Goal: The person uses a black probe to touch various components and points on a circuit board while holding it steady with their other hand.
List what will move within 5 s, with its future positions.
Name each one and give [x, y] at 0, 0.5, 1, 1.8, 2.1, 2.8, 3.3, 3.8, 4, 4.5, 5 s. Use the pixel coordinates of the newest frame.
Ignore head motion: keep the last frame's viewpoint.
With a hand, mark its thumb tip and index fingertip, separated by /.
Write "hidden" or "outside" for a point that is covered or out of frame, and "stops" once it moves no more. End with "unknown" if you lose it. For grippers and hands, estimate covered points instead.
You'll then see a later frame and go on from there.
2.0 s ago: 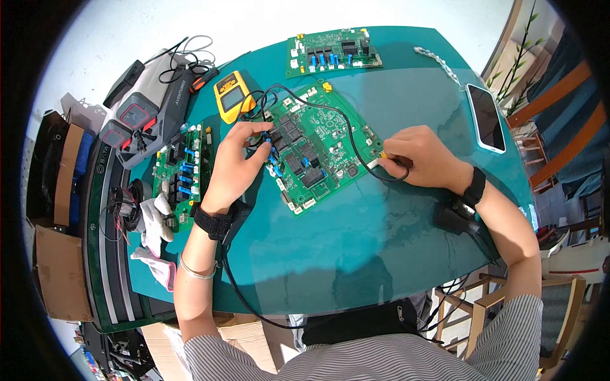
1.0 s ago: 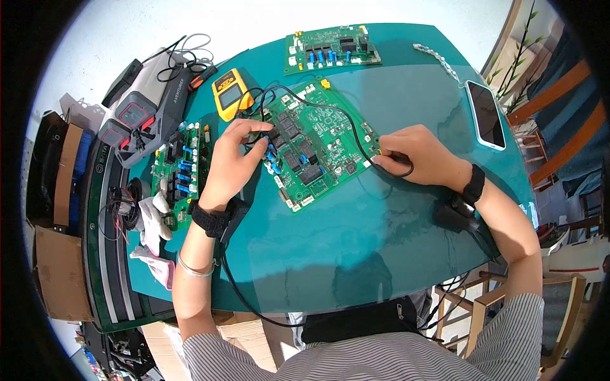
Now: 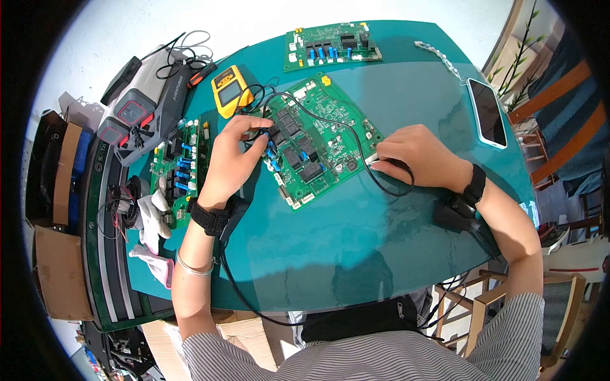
black probe with cable: [387, 160] [387, 161] [388, 161] [390, 162] [390, 162] [391, 161] [392, 160] [395, 157] [406, 144] [389, 144] [350, 138]
right hand: [375, 167]/[389, 160] [374, 169]/[387, 161] [375, 166]/[393, 162] [380, 163]/[396, 162] [380, 164]/[394, 162] [385, 162]/[396, 161] [385, 162]/[396, 161] [381, 156]/[397, 157] [378, 144]/[394, 150] [366, 142]/[385, 167] [342, 130]/[340, 148]

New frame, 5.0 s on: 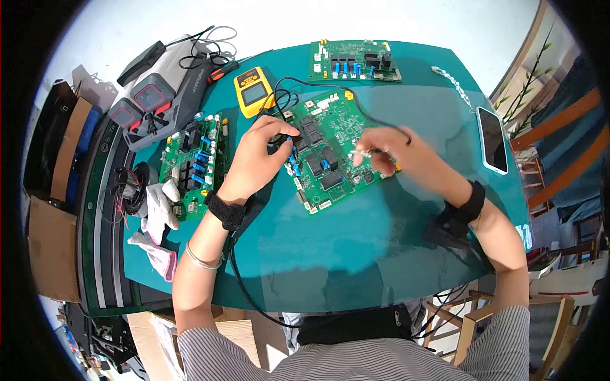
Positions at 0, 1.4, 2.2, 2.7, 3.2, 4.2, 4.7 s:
green circuit board: [337, 150] [364, 157] stops
black probe with cable: [374, 152] [372, 171] [373, 191] [368, 188] stops
left hand: [288, 144]/[295, 133] [317, 177]/[333, 160] [308, 174]/[327, 156] stops
right hand: [367, 144]/[363, 161] [368, 162]/[370, 164] [361, 205]/[370, 196] [356, 202]/[368, 194] stops

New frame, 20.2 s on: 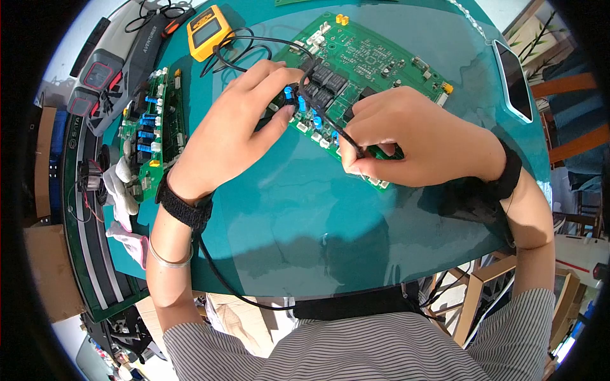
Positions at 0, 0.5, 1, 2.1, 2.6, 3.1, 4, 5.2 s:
black probe with cable: [360, 152] [376, 147] [367, 152] [372, 156] [372, 163] [375, 159] [375, 157] [373, 171]
right hand: [359, 169]/[365, 161] [367, 170]/[373, 160] [363, 171]/[367, 161] [369, 175]/[373, 168] [370, 181]/[373, 173] [366, 181]/[376, 170] stops

